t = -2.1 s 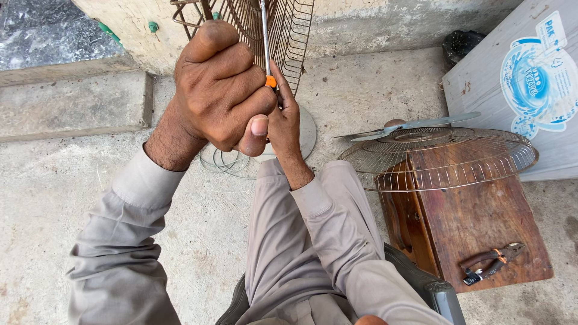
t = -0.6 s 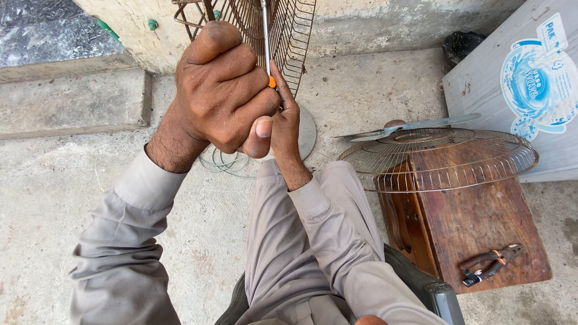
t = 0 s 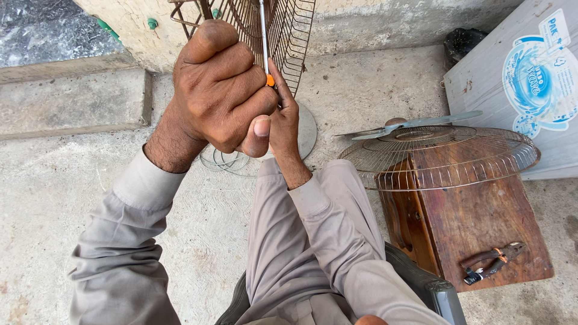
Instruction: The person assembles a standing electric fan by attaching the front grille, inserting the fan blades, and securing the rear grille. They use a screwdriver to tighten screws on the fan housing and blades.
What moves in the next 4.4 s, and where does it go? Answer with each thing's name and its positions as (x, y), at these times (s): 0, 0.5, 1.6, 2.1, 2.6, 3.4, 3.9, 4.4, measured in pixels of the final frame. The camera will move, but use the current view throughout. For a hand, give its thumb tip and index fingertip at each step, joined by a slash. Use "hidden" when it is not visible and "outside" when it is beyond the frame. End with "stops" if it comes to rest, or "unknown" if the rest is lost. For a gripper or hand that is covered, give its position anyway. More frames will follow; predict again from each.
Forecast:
pedestal fan with rear wire grille: (266, 30) (267, 29) (269, 23) (270, 26) (268, 26) (266, 27) (261, 21) (255, 13)
left hand: (263, 107)/(256, 92) (265, 112)/(257, 93) (267, 119)/(261, 105) (271, 119)/(265, 101) (266, 120)/(265, 104) (270, 122)/(265, 104) (274, 138)/(264, 120) (268, 129)/(262, 117)
right hand: (258, 95)/(269, 62) (261, 95)/(272, 81) (277, 88)/(275, 90) (280, 88)/(275, 90) (280, 88)/(275, 91) (269, 90)/(268, 92) (265, 94)/(255, 103) (276, 87)/(264, 101)

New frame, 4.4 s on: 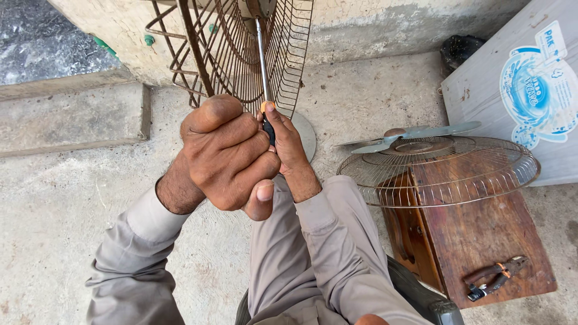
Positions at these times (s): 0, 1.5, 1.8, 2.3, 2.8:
orange and black screwdriver: (266, 97) outside outside outside outside
pedestal fan with rear wire grille: (249, 47) (268, 56) (266, 49) (263, 50) (261, 51)
left hand: (266, 165)/(260, 149) outside outside outside outside
right hand: (272, 103)/(261, 117) (319, 2)/outside outside outside outside

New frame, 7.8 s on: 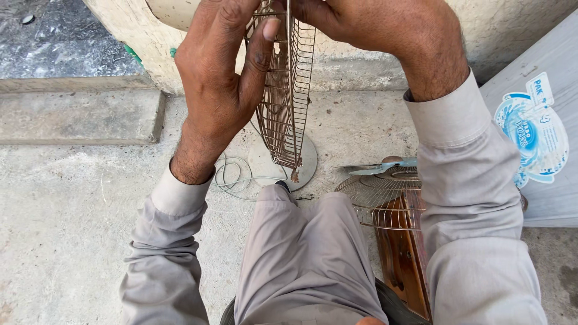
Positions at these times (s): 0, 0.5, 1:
pedestal fan with rear wire grille: (284, 72) (275, 68) (282, 56)
left hand: (268, 24)/outside (265, 17)/outside (262, 14)/outside

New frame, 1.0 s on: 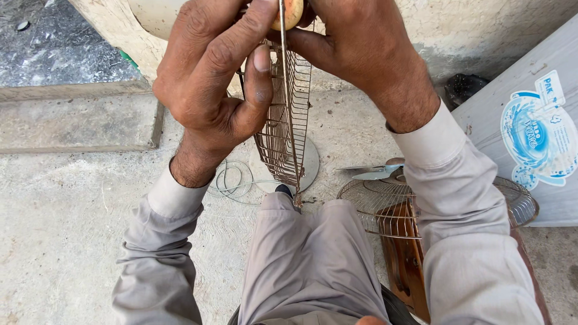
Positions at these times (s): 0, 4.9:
pedestal fan with rear wire grille: (284, 86) (283, 127)
left hand: (260, 37)/outside (265, 67)/(265, 30)

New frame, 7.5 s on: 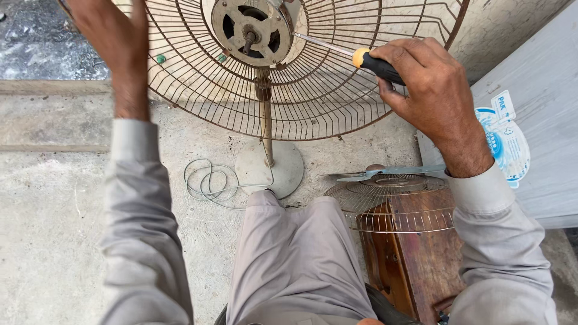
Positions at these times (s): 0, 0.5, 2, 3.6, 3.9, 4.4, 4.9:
orange and black screwdriver: (356, 56) (357, 31) (363, 23) (366, 19) (365, 21) (367, 15) (362, 13)
right hand: (378, 76)/(378, 52) (390, 48)/(386, 29) (387, 32)/(392, 13) (387, 34)/(393, 10) (387, 32)/(391, 8) (391, 18)/outside (367, 36)/(389, 10)

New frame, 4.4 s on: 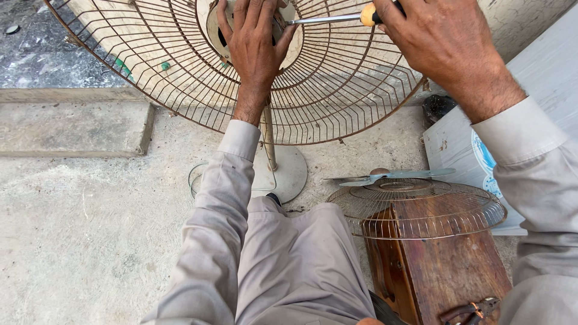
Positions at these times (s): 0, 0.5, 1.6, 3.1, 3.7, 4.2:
orange and black screwdriver: (365, 15) (361, 13) (365, 20) (366, 26) (372, 26) (374, 28)
left hand: (296, 23)/outside (294, 21)/outside (287, 26)/(276, 2) (292, 30)/(277, 4) (294, 32)/(278, 4) (294, 33)/(279, 8)
right hand: (389, 18)/outside (366, 37)/(389, 11) (368, 36)/(390, 16) (387, 12)/(406, 20) (380, 32)/(413, 20) (378, 47)/(400, 20)

